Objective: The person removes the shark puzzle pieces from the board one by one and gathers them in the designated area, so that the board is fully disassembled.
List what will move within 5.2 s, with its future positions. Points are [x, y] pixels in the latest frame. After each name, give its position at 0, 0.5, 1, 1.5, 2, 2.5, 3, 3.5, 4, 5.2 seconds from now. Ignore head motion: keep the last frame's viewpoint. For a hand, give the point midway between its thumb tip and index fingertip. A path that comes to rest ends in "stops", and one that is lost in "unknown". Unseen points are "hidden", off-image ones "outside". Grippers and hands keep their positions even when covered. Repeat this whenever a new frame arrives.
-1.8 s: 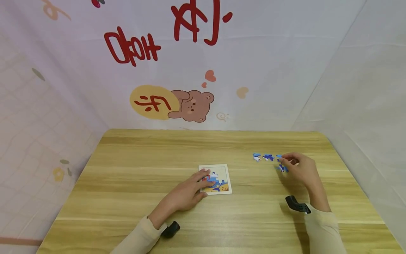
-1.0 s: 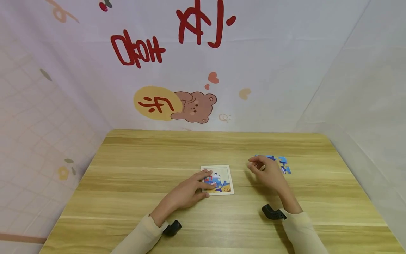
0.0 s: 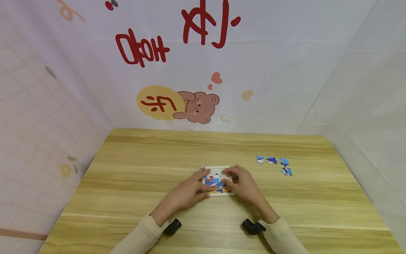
light blue and white puzzle piece: [218, 180] [218, 180] [218, 179] [218, 179] [218, 179] [219, 179] [232, 172] [252, 169] [271, 167] [274, 170]
right hand: [223, 179] [219, 182] [219, 181] [220, 181] [220, 180] [220, 180] [234, 172] [254, 168] [274, 167] [278, 168]

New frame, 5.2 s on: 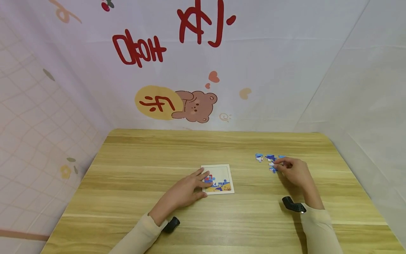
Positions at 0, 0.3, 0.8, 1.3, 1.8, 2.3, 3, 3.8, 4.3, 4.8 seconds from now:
blue and pink puzzle piece: [209, 179] [209, 179] [209, 179] [209, 179] [209, 179] [213, 179] [213, 179] [223, 175] [240, 168] [255, 165]
right hand: [277, 166] [279, 160] [265, 159] [242, 166] [223, 173] [215, 180] [216, 179] [228, 175] [244, 168] [259, 165]

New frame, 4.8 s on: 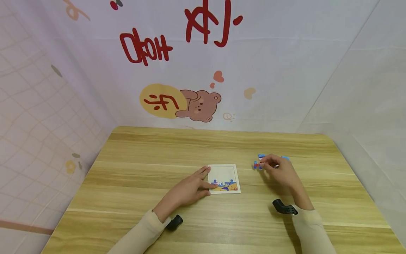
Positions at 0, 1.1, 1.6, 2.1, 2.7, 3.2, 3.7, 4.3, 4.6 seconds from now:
right hand: [262, 165] [268, 167] [268, 166] [262, 162] [244, 168] [233, 183] [232, 188] stops

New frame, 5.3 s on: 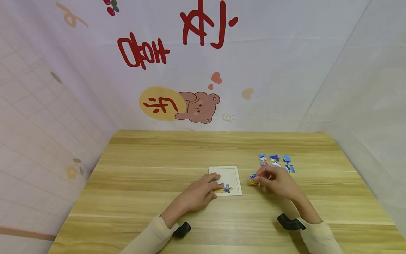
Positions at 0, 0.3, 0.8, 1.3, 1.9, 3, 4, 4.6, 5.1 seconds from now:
orange and blue corner puzzle piece: [253, 180] [268, 178] [290, 176] [294, 179] [294, 178] hidden [294, 179] stops
right hand: [257, 180] [272, 177] [294, 174] [296, 178] [296, 176] [263, 173] [229, 190] stops

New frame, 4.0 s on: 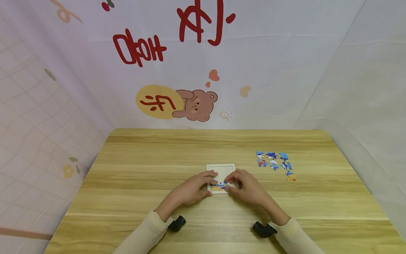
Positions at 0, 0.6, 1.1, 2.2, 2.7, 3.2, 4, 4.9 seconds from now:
dark blue and yellow puzzle piece: [223, 186] [223, 186] [224, 185] [236, 179] [253, 172] [269, 171] [277, 176] [278, 176]
right hand: [226, 188] [226, 187] [227, 187] [240, 180] [259, 173] [274, 172] [282, 175] [283, 170]

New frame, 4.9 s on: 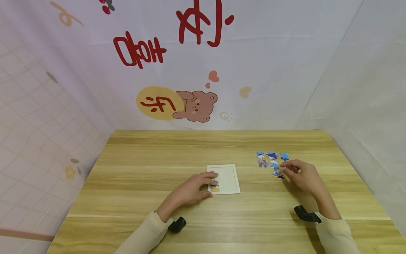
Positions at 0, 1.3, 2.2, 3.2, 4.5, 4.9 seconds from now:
blue and yellow corner puzzle piece: [215, 188] [215, 188] [215, 188] [214, 186] [233, 179] [249, 174]
left hand: [216, 191] [210, 183] [210, 182] unknown
right hand: [283, 170] [244, 179] [217, 186] [217, 188] [236, 180] [252, 176]

